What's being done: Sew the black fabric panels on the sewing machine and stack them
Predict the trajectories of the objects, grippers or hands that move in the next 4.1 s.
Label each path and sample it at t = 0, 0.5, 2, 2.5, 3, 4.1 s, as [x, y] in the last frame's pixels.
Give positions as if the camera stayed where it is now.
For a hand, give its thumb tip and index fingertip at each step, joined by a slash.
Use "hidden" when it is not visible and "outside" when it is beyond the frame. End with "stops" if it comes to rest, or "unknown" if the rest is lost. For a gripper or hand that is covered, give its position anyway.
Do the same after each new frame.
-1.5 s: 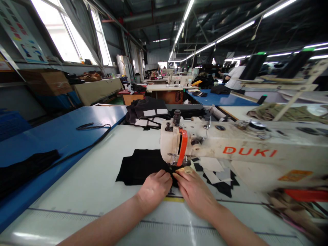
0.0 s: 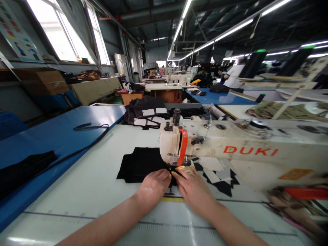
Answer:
black fabric panel: [145, 165] [146, 162] [146, 158] [145, 158] [145, 158] [120, 236]
left hand: [169, 182]/[170, 181] [168, 180]/[170, 179] [166, 177]/[170, 174] [166, 176]/[170, 173] [166, 177]/[170, 175] [106, 219]/[114, 208]
right hand: [179, 181]/[171, 173] [180, 182]/[172, 176] [180, 180]/[171, 172] [180, 180]/[172, 172] [180, 181]/[172, 172] [139, 223]/[137, 205]

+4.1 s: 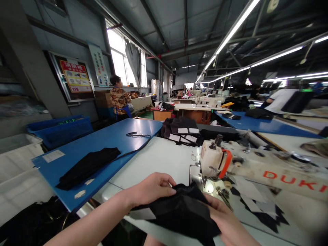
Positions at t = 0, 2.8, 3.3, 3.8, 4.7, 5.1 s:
black fabric panel: [179, 212] [182, 125] stops
black fabric panel: [90, 166] [93, 163] [96, 159] [131, 186] [178, 235] [187, 234]
left hand: [177, 193]/[176, 191] [99, 164]/[97, 160] [87, 150]/[87, 153] [129, 162]/[128, 169] [185, 225]/[193, 207] [183, 218]/[188, 209]

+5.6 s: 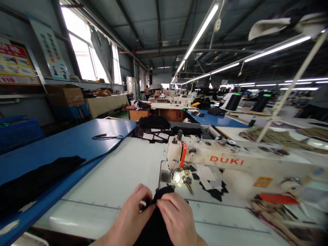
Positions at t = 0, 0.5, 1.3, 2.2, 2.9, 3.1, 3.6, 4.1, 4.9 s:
black fabric panel: [156, 222] [151, 218] [138, 180] [139, 178] [138, 178] [139, 178] [144, 178] [146, 176] [146, 175]
small dark fabric patch: hidden hidden [197, 175] [198, 173] [170, 185] [168, 186] [168, 189] [169, 188] [169, 187]
left hand: [151, 204]/[151, 203] [148, 198]/[154, 194] [154, 187]/[160, 187] [158, 187]/[162, 189] [158, 188]/[162, 186] [158, 187]/[161, 186] [165, 188]/[168, 188] stops
right hand: [163, 202]/[158, 207] [162, 197]/[158, 199] [201, 174]/[198, 173] [197, 167]/[199, 166] [174, 188]/[176, 180] [180, 193]/[174, 186] [171, 198]/[168, 196] [175, 195]/[172, 195] [176, 191]/[171, 189]

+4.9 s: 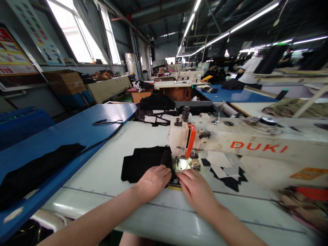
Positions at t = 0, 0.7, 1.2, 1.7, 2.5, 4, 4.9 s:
black fabric panel: [147, 163] [146, 164] [148, 162] [151, 154] [153, 154] [147, 159] [65, 231]
left hand: [170, 179]/[171, 177] [169, 181]/[173, 177] [169, 178]/[173, 175] [172, 169]/[177, 167] [173, 169]/[177, 167] [169, 172]/[174, 170] [80, 198]/[101, 190]
right hand: [181, 181]/[175, 178] [179, 182]/[177, 183] [180, 181]/[176, 179] [183, 173]/[181, 174] [185, 173]/[181, 173] [187, 176]/[180, 172] [136, 196]/[144, 173]

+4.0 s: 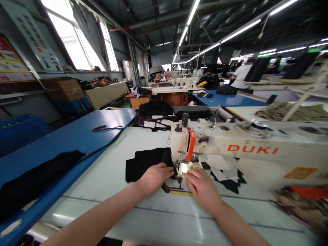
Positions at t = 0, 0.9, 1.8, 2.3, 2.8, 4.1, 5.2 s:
black fabric panel: [149, 164] [75, 238] [148, 203] [144, 198] [146, 197] [145, 206] [147, 207]
small dark fabric patch: hidden hidden hidden hidden [243, 176] [177, 183] [177, 180]
left hand: [170, 176]/[175, 174] [89, 203]/[107, 196] [169, 174]/[170, 171] [166, 174]/[164, 175] [168, 173]/[166, 173] [170, 178]/[169, 174] [170, 176]/[171, 172]
right hand: [188, 179]/[181, 176] [141, 201]/[147, 178] [176, 178]/[171, 174] [222, 170]/[215, 167] [245, 175]/[240, 174] [184, 196]/[179, 194] [183, 192]/[176, 188]

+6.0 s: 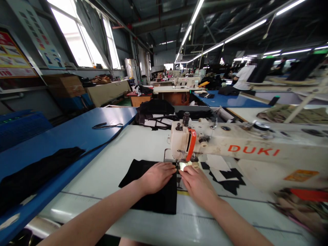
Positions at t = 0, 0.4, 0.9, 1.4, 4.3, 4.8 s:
black fabric panel: [151, 187] [151, 184] [151, 184] [152, 176] [152, 108] [152, 108]
black fabric panel: [36, 173] [36, 173] [36, 173] [36, 173] [2, 181] outside
left hand: [172, 176]/[178, 172] [172, 174]/[178, 171] [172, 174]/[178, 170] [172, 168]/[177, 166] [40, 175]/[39, 174] outside

